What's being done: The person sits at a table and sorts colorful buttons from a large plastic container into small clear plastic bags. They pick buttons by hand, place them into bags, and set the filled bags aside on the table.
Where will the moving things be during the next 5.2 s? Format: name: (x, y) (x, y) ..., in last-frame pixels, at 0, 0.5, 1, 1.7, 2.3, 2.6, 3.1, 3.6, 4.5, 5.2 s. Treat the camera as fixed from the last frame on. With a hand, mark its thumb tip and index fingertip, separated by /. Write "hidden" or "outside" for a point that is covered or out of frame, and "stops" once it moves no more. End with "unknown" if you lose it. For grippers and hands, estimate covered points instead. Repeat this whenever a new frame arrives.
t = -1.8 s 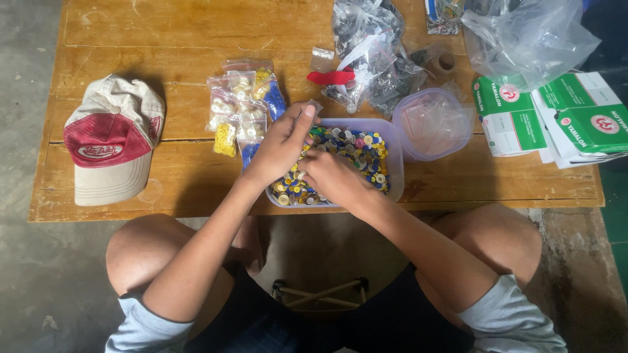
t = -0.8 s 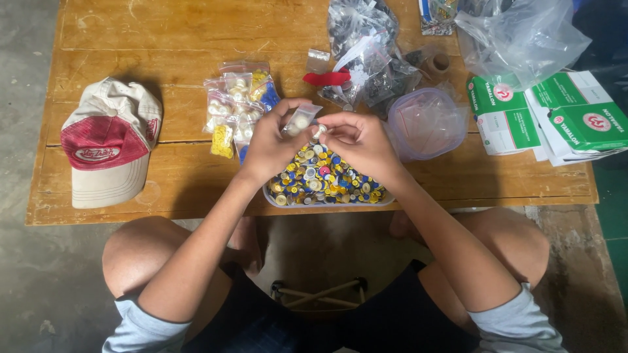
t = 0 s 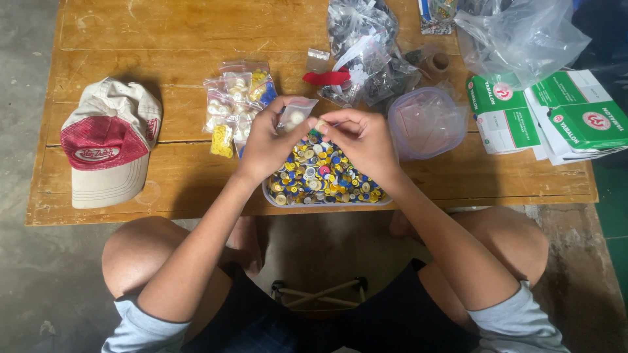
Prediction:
small clear bag of cream buttons: (294, 115) (304, 126) (308, 122) (291, 111) (304, 120) (304, 126) (289, 111) (278, 106) (297, 117) (291, 117)
cream button: hidden hidden hidden hidden (330, 129) (332, 110) hidden hidden hidden hidden
left hand: (315, 120)/(309, 101) (325, 118)/(330, 112) (308, 110)/(318, 110) (285, 96)/(301, 106) (299, 104)/(315, 114) (320, 118)/(325, 109) (282, 91)/(302, 94) (257, 84)/(291, 95) (316, 116)/(309, 102) (296, 100)/(288, 85)
right hand: (323, 130)/(320, 117) (325, 122)/(326, 111) (329, 120)/(314, 105) (317, 176)/(318, 180) (329, 125)/(324, 119) (336, 114)/(328, 103) (337, 138)/(325, 133) (299, 157)/(296, 147) (337, 103)/(336, 101) (324, 114)/(317, 109)

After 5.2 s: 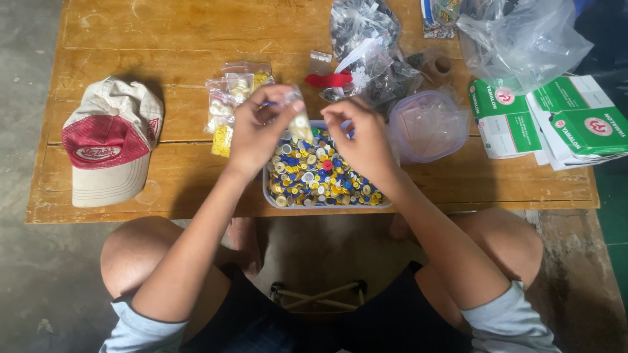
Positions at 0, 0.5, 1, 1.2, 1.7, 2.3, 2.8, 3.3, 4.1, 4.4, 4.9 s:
small clear bag of cream buttons: (297, 120) (268, 109) (266, 114) (269, 113) (271, 114) (278, 118) (280, 115) (280, 116) (286, 113) (305, 120) (312, 128)
cream button: hidden hidden hidden hidden hidden hidden hidden hidden (311, 117) (333, 111) (323, 127)
left hand: (303, 103)/(295, 89) (251, 79)/(275, 82) (253, 82)/(274, 92) (258, 83)/(277, 91) (259, 85)/(277, 92) (280, 93)/(285, 93) (286, 96)/(287, 94) (288, 99)/(289, 94) (307, 118)/(292, 91) (324, 129)/(311, 101) (326, 139)/(322, 104)
right hand: (330, 117)/(323, 113) (307, 142)/(298, 136) (315, 152)/(315, 153) (302, 144)/(298, 145) (307, 159)/(295, 154) (333, 161)/(336, 168) (310, 176)/(306, 181) (294, 162)/(296, 152) (318, 119)/(314, 117) (337, 114)/(333, 104) (332, 120)/(320, 111)

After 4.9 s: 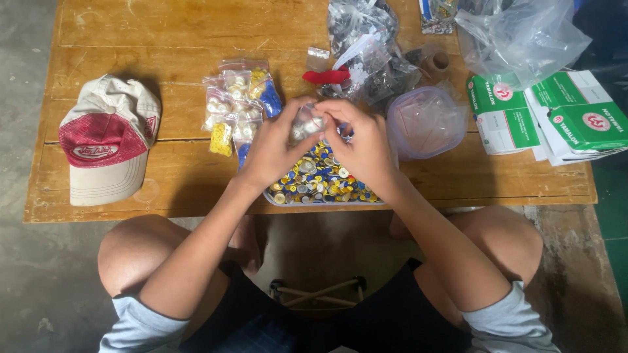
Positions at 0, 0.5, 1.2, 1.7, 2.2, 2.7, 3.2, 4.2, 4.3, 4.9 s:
small clear bag of cream buttons: (306, 124) (295, 121) (273, 161) (298, 178) (296, 177) (297, 190) (294, 171) (291, 166) (290, 165) (295, 169)
cream button: hidden hidden hidden hidden hidden hidden hidden hidden (317, 161) (314, 148)
left hand: (321, 135)/(316, 100) (311, 113)/(312, 109) (264, 141)/(284, 136) (306, 187)/(304, 174) (309, 187)/(304, 170) (311, 200)/(304, 184) (309, 175)/(314, 165) (305, 171)/(309, 165) (305, 167)/(307, 161) (317, 166)/(317, 167)
right hand: (326, 116)/(314, 106) (337, 138)/(337, 132) (339, 185)/(358, 179) (332, 191)/(325, 186) (325, 186)/(333, 193) (347, 201)/(347, 207) (329, 170)/(316, 173) (330, 163)/(315, 160) (325, 164)/(312, 150) (322, 149)/(313, 140)

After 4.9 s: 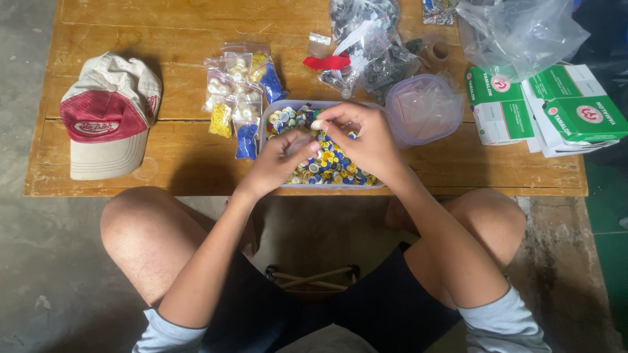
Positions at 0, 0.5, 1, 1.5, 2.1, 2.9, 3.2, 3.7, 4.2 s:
small clear bag of cream buttons: (297, 146) (294, 148) (272, 128) (288, 132) (286, 127) (277, 120) (276, 121) (284, 122) (287, 123)
cream button: (317, 125) (300, 145) hidden hidden hidden hidden hidden hidden hidden
left hand: (319, 143)/(319, 145) (322, 150)/(314, 148) (287, 118)/(278, 117) (312, 134)/(299, 118) (306, 121)/(294, 101) (274, 113)/(276, 97) (276, 116)/(278, 98) (285, 118)/(286, 100) (291, 122)/(290, 101)
right hand: (324, 125)/(316, 116) (309, 138)/(296, 134) (296, 183)/(292, 181) (327, 128)/(324, 138) (324, 129)/(317, 125) (302, 169)/(304, 173) (301, 174)/(302, 168) stops

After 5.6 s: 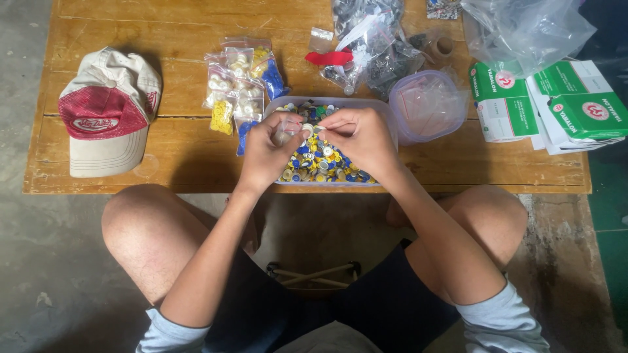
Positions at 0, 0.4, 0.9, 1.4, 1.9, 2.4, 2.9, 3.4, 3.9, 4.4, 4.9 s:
small clear bag of cream buttons: (286, 132) (284, 133) (288, 132) (294, 137) (297, 140) (303, 136) (303, 130) (293, 130) (293, 140) (286, 135) (277, 154)
left hand: (308, 133)/(303, 120) (308, 132)/(301, 119) (313, 136)/(304, 115) (319, 140)/(312, 120) (324, 150)/(314, 131) (323, 151)/(311, 133) (321, 139)/(317, 129) (299, 137)/(294, 133) (307, 148)/(304, 137) (298, 144)/(290, 130) (273, 170)/(279, 149)
right hand: (323, 135)/(318, 123) (326, 128)/(321, 118) (318, 135)/(311, 122) (318, 128)/(311, 117) (316, 134)/(304, 129) (316, 134)/(304, 124) (317, 131)/(312, 126) (327, 139)/(326, 140) (327, 154)/(320, 147) (324, 171)/(311, 169) (319, 168)/(317, 168)

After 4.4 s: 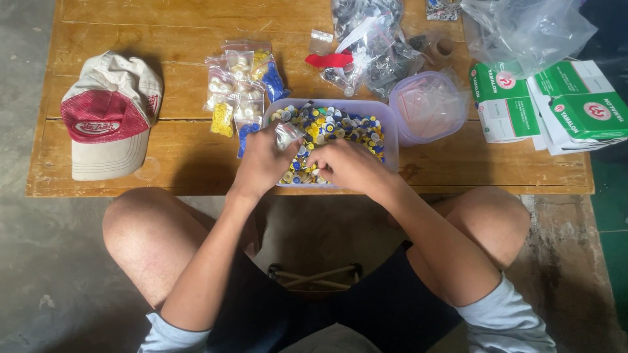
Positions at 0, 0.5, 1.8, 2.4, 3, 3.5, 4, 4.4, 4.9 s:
small clear bag of cream buttons: (286, 135) (278, 155) (279, 134) (275, 130) (290, 137) (299, 146) (297, 147) (292, 145) (302, 136)
cream button: hidden hidden (310, 138) (309, 135) (312, 120) hidden hidden hidden hidden
left hand: (298, 144)/(291, 131) (274, 171)/(280, 150) (308, 140)/(302, 130) (304, 135)/(297, 122) (318, 144)/(309, 125) (319, 156)/(320, 124) (317, 156)/(319, 124) (320, 153)/(318, 123) (320, 143)/(323, 124)
right hand: (325, 171)/(312, 170) (320, 168)/(318, 168) (309, 144)/(304, 134) (313, 141)/(306, 125) (317, 130)/(316, 117) (309, 142)/(300, 135) (308, 141)/(304, 136) (301, 153)/(296, 147) (312, 133)/(303, 121)

